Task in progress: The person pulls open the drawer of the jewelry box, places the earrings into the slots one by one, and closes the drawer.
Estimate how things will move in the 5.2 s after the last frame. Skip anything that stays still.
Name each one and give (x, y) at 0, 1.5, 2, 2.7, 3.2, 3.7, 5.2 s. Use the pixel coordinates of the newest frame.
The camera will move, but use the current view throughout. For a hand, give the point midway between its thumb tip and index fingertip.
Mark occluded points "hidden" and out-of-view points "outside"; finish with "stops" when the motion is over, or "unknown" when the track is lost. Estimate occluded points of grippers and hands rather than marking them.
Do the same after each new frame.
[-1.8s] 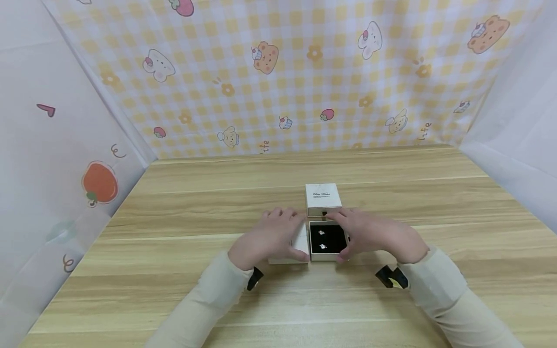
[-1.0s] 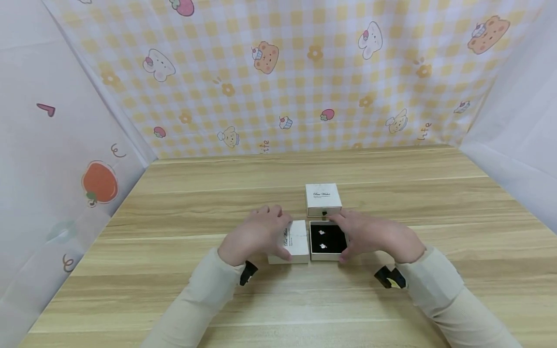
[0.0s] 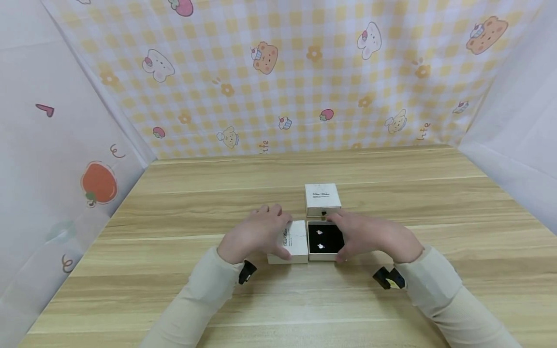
right hand: (329, 240) (323, 244) (321, 243) (319, 244) (314, 243) (310, 242) (311, 239)

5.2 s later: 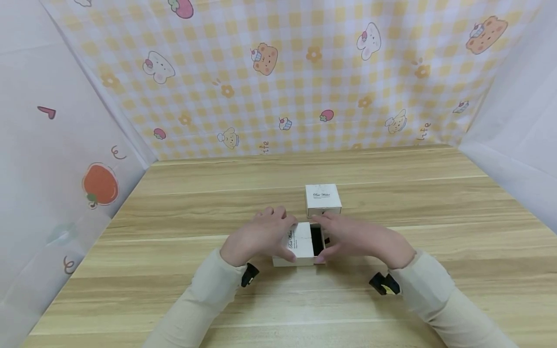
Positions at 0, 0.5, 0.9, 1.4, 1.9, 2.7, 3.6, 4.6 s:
right hand: (311, 239) (325, 240) (325, 245) (326, 248) (325, 247) (319, 248) (313, 248) (313, 234)

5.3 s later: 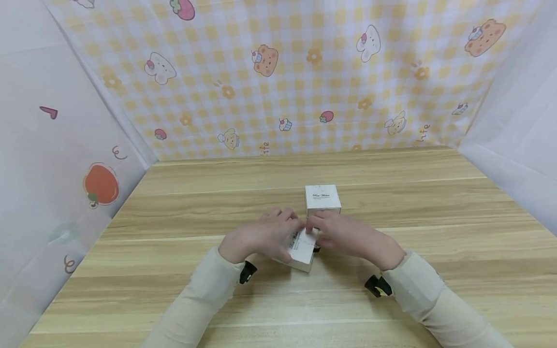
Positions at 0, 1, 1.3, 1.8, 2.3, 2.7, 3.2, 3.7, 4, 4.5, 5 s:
white jewelry box sleeve: (297, 246) (298, 244) (299, 243) (298, 242) (296, 237) (295, 232) (293, 230) (292, 227) (290, 223) (287, 218) (287, 214)
left hand: (296, 244) (302, 245) (300, 246) (297, 249) (294, 246) (294, 238) (292, 234) (290, 231) (287, 228) (289, 222) (289, 218)
right hand: (311, 240) (314, 241) (314, 241) (314, 241) (313, 240) (313, 239) (314, 240) (312, 239) (309, 236) (306, 230) (303, 224)

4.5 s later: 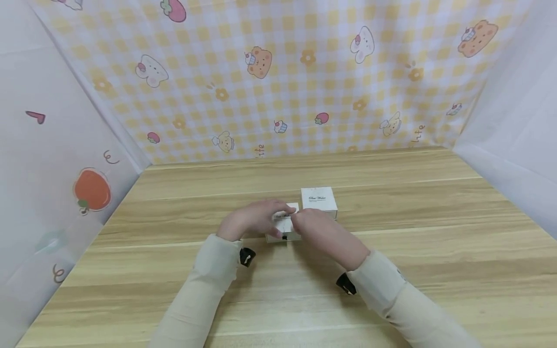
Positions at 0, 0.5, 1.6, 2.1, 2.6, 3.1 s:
white jewelry box sleeve: (283, 221) (282, 217) (283, 206) stops
left hand: (284, 226) (285, 221) (283, 211) stops
right hand: (302, 233) (299, 227) (299, 225) stops

